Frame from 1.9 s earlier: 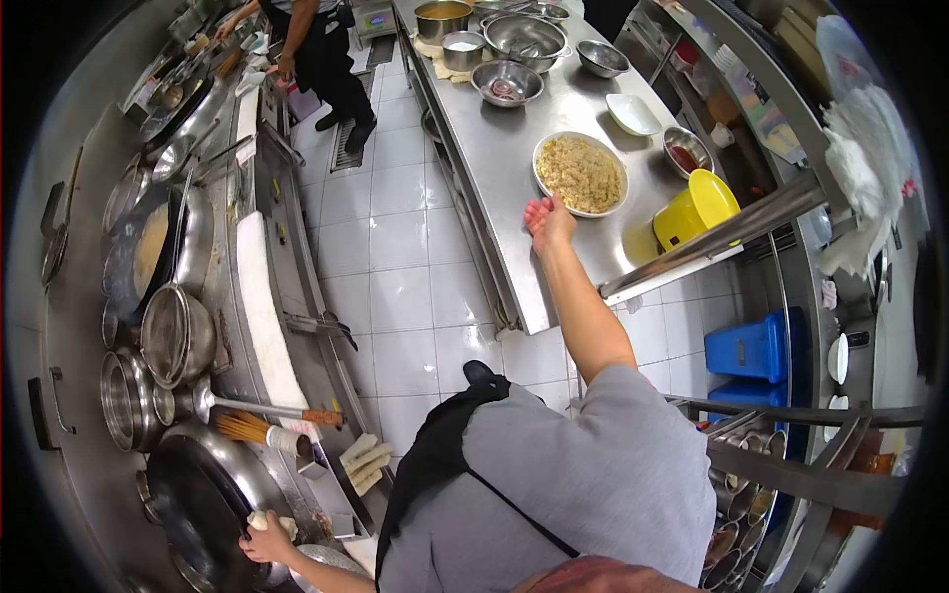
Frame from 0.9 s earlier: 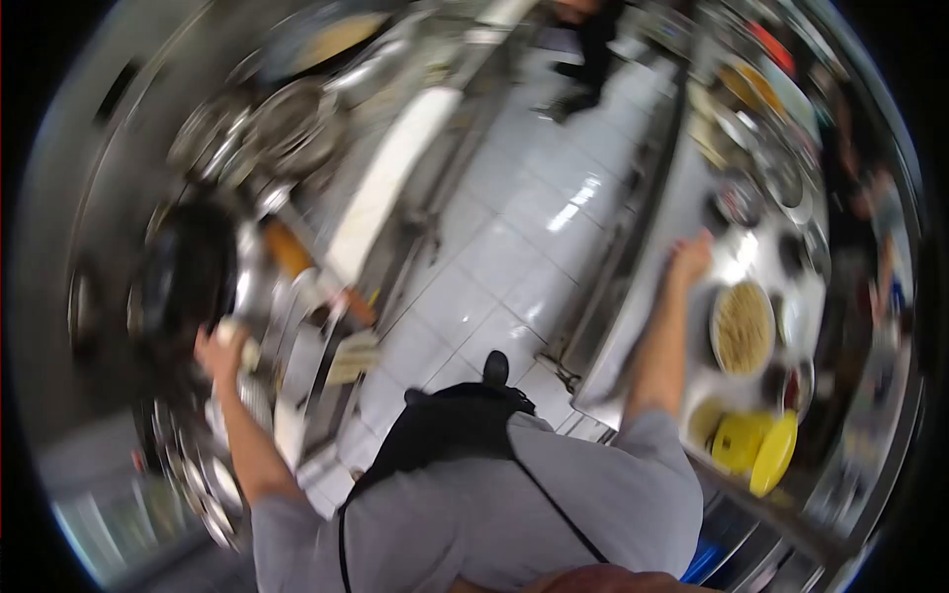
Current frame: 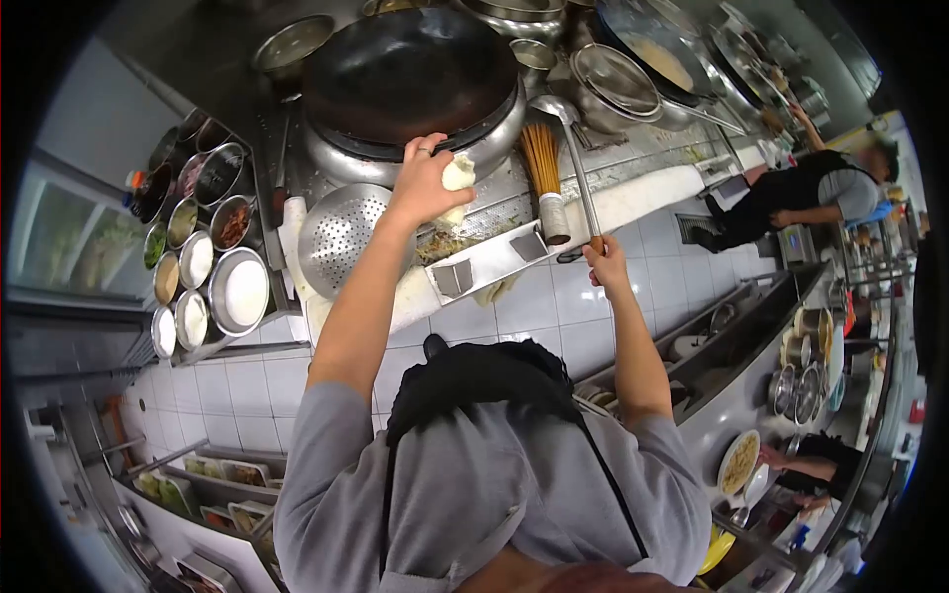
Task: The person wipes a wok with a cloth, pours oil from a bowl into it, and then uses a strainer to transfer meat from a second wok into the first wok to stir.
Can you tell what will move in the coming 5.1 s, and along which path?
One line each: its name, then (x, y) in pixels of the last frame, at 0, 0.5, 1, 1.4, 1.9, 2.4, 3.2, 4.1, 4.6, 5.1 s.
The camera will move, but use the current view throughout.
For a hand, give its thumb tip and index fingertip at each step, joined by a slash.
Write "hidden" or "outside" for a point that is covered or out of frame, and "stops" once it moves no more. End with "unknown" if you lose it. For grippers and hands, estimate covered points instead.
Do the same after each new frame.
folded pale yellow cloth: (457, 184) (458, 165) (459, 145) (453, 149) (450, 156) (489, 345) (431, 405) (529, 306) (540, 225) (535, 236)
steel ladle with wooden handle: (578, 170) (578, 187) (578, 187) (578, 187) (578, 187) (578, 187) (578, 187) (567, 212) (565, 184) (565, 184)
left hand: (471, 193)/(454, 166) (469, 175)/(449, 146) (473, 154)/(448, 131) (473, 150)/(456, 127) (470, 156)/(445, 134) (493, 357)/(495, 333) (441, 416)/(432, 389) (546, 314)/(542, 291) (554, 234)/(539, 207) (549, 234)/(509, 217)
right hand: (587, 247)/(591, 249) (547, 265)/(539, 264) (551, 244)/(542, 238) (578, 339)/(576, 345) (558, 374)/(559, 375) (541, 467)/(538, 469) (546, 463)/(545, 465) (577, 272)/(574, 264) (689, 172)/(696, 158) (714, 165)/(717, 163)

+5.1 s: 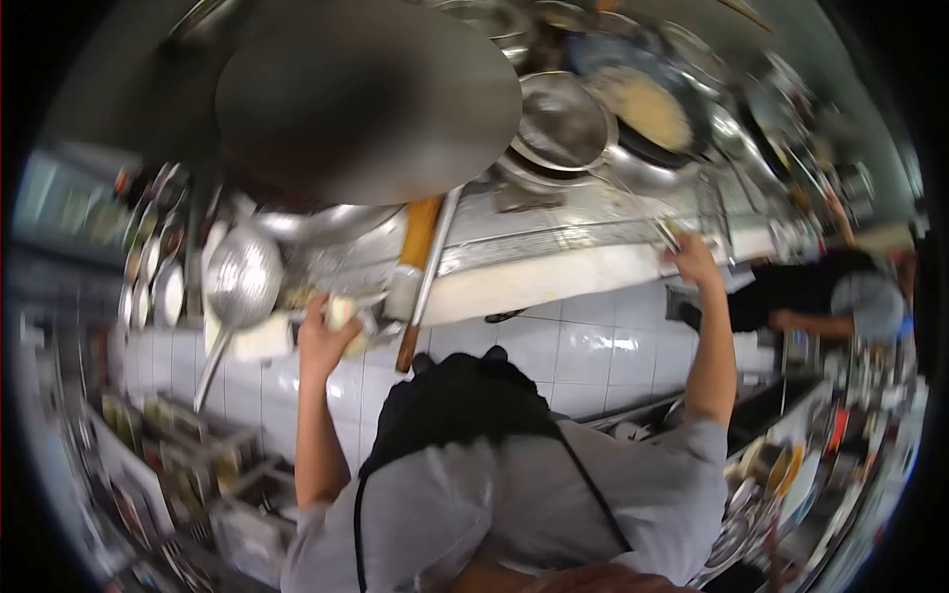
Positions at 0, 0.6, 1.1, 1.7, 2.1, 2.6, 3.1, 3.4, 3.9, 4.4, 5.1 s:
folded pale yellow cloth: (346, 319) (336, 313) (334, 305) (343, 347) (350, 320) (350, 318) (328, 344) (333, 372) (349, 397) (474, 323) (489, 331)
wire mesh strainer: (562, 120) (526, 4) (688, 62) (673, 115) (648, 94) (622, 52) (628, 76) (632, 70) (631, 91) (636, 98) (636, 98)
left hand: (357, 320)/(327, 295) (342, 325)/(322, 298) (348, 316)/(322, 289) (363, 349)/(336, 326) (371, 327)/(342, 298) (368, 329)/(342, 300) (338, 347)/(320, 331) (338, 379)/(329, 355) (356, 396)/(351, 373) (479, 344)/(489, 306) (497, 342)/(486, 338)
right hand: (664, 254)/(670, 252) (590, 126)/(592, 126) (709, 171)/(712, 159) (711, 179)/(714, 183) (671, 182)/(670, 171) (663, 160)/(659, 153) (679, 183)/(678, 174) (666, 156)/(671, 150) (657, 172)/(663, 168) (556, 409)/(562, 416) (643, 315)/(649, 313)

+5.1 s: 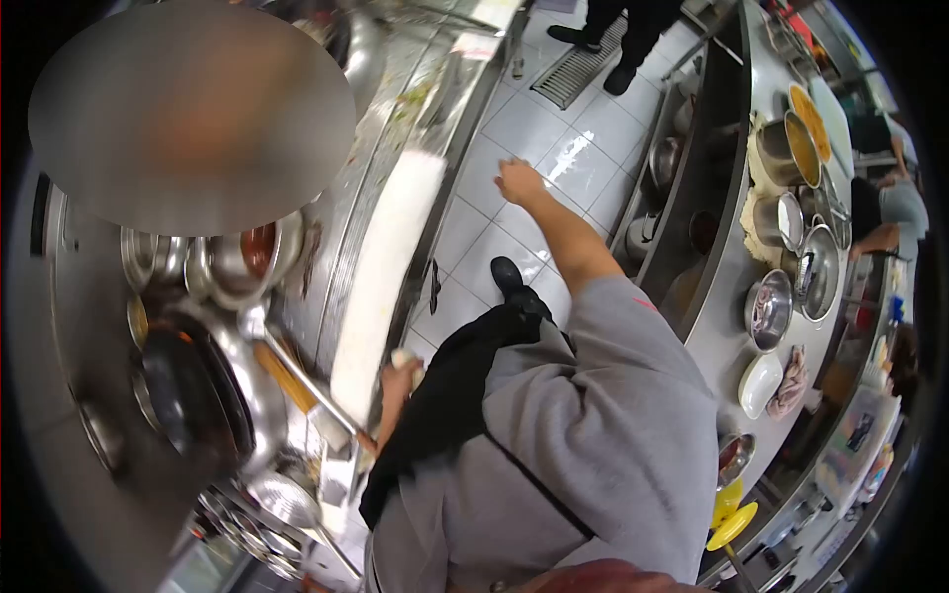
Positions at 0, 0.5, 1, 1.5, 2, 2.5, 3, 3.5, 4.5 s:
folded pale yellow cloth: (405, 363) (402, 380) (426, 389) (396, 400) (410, 412) (422, 421) (417, 428) (413, 434) (431, 437)
wire mesh strainer: (261, 78) (261, 78) (261, 78) (261, 78) (261, 78) (262, 77) (282, 51) (211, 61) (210, 57)
left hand: (418, 364)/(412, 366) (422, 371)/(408, 374) (437, 390)/(421, 395) (406, 401)/(388, 393) (415, 385)/(405, 378) (427, 418)/(422, 422) (457, 441)/(461, 450) (413, 426)/(410, 429) (433, 432)/(429, 438)
right hand: (498, 180)/(504, 169) (486, 122)/(481, 112) (512, 190)/(513, 175) (522, 231)/(520, 222) (421, 204)/(433, 205) (292, 138)/(292, 122) (297, 111)/(293, 118) (299, 117)/(294, 115) (262, 83)/(253, 69)

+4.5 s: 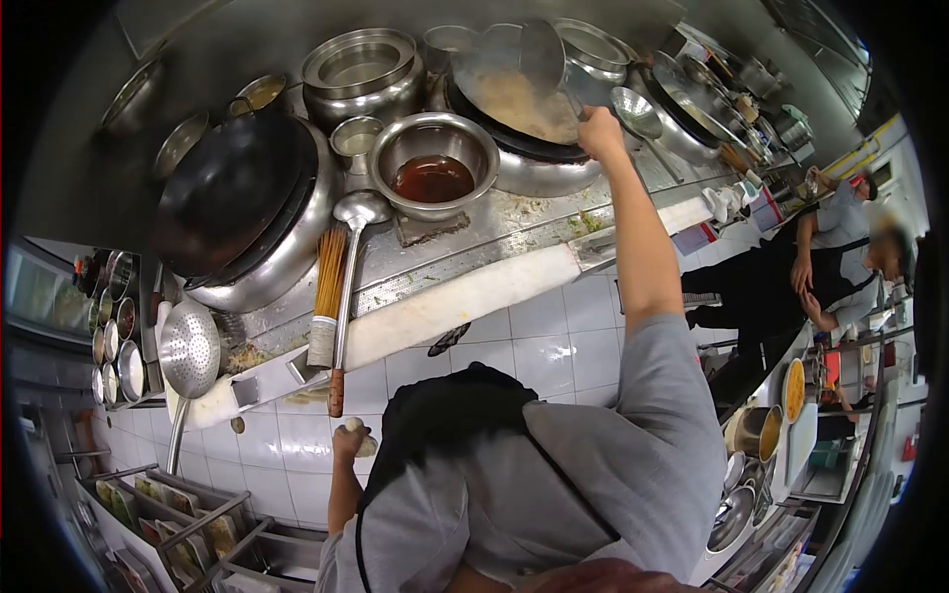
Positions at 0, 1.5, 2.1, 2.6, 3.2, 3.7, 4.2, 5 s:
folded pale yellow cloth: (359, 434) (346, 446) (343, 457) (352, 456) (300, 465) (276, 479) (230, 425) (204, 452)
steel ladle with wooden handle: (346, 296) (346, 296) (346, 296) (346, 296) (346, 296) (344, 311) (326, 311) (326, 311)
wire mesh strainer: (541, 56) (523, 64) (541, 88) (547, 47) (531, 104) stops
bamboo wok brush: (326, 296) (326, 296) (326, 296) (326, 296) (326, 296) (326, 296) (321, 290) (242, 88)
left hand: (367, 432)/(353, 433) (351, 441)/(343, 443) (349, 451)/(342, 455) (355, 449)/(348, 452) (300, 457)/(297, 458) (275, 472)/(275, 472) (232, 435)/(233, 408) (210, 451)/(207, 436)
right hand: (585, 129)/(583, 114) (575, 129)/(573, 116) (609, 165)/(603, 142) (595, 139)/(600, 116) (491, 245)/(492, 230) (341, 386)/(347, 379) (307, 344)/(323, 306) (234, 138)/(239, 117)

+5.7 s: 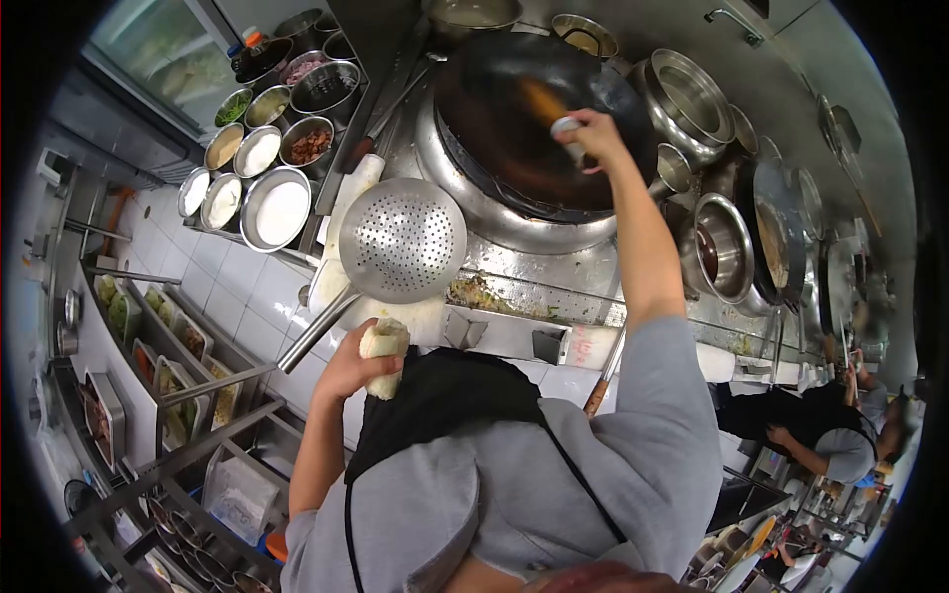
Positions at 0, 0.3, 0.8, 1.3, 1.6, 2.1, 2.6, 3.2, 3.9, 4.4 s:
folded pale yellow cloth: (384, 353) (353, 345) (343, 335) (447, 305) (539, 254) (535, 232) (548, 250) (513, 261) (317, 332) (331, 295)
steel ladle with wooden handle: (615, 350) (615, 350) (615, 350) (615, 350) (615, 350) (615, 350) (636, 325) (696, 99) outside outside
bamboo wok brush: (555, 119) (656, 164) (567, 143) (626, 178) (557, 158) (619, 290) (592, 308) stops
left hand: (400, 364)/(395, 338) (362, 354)/(366, 326) (349, 343)/(355, 312) (456, 321)/(458, 281) (528, 270)/(535, 232) (540, 251)/(542, 217) (558, 267)/(563, 234) (525, 283)/(523, 242) (308, 327)/(318, 303) (323, 293)/(340, 266)
right hand: (566, 136)/(576, 117) (660, 187)/(657, 154) (589, 170)/(597, 146) (630, 237)/(648, 208) (605, 184)/(606, 161) (606, 341)/(627, 329) (603, 378)/(622, 363) (671, 182)/(676, 161) outside outside

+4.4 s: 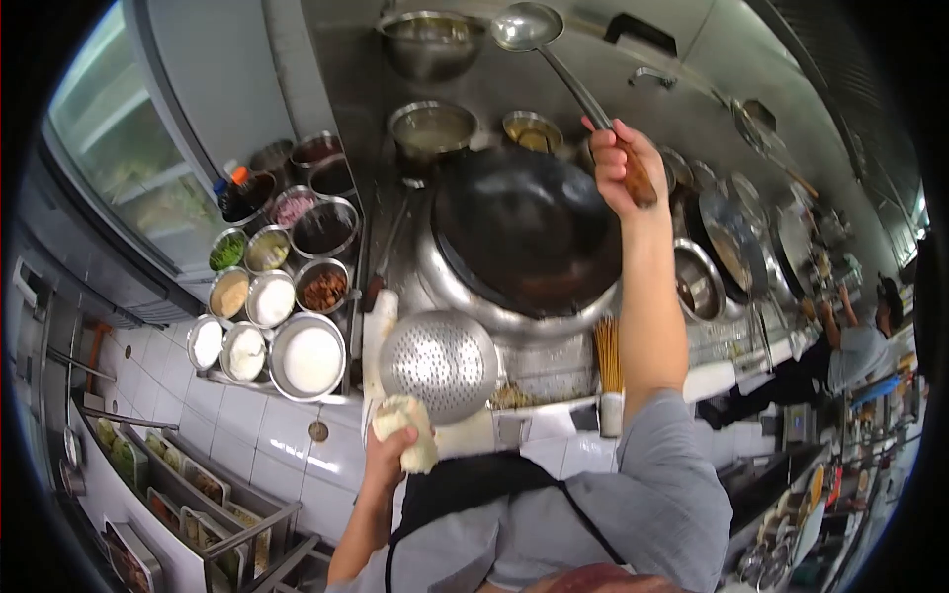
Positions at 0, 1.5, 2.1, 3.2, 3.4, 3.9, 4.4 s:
folded pale yellow cloth: (405, 430) (568, 421) (556, 423) stops
steel ladle with wooden handle: (578, 92) (642, 388) (630, 390) stops
left hand: (412, 430)/(409, 403) (570, 441)/(566, 406) (558, 492)/(559, 473) (492, 473)/(491, 470) (491, 458)/(490, 453) (547, 493)/(548, 487) (601, 517)/(605, 513)
right hand: (616, 125)/(595, 124) (630, 443)/(642, 420) (618, 436)/(622, 424) (604, 560)/(603, 559) (673, 580)/(670, 577) outside outside

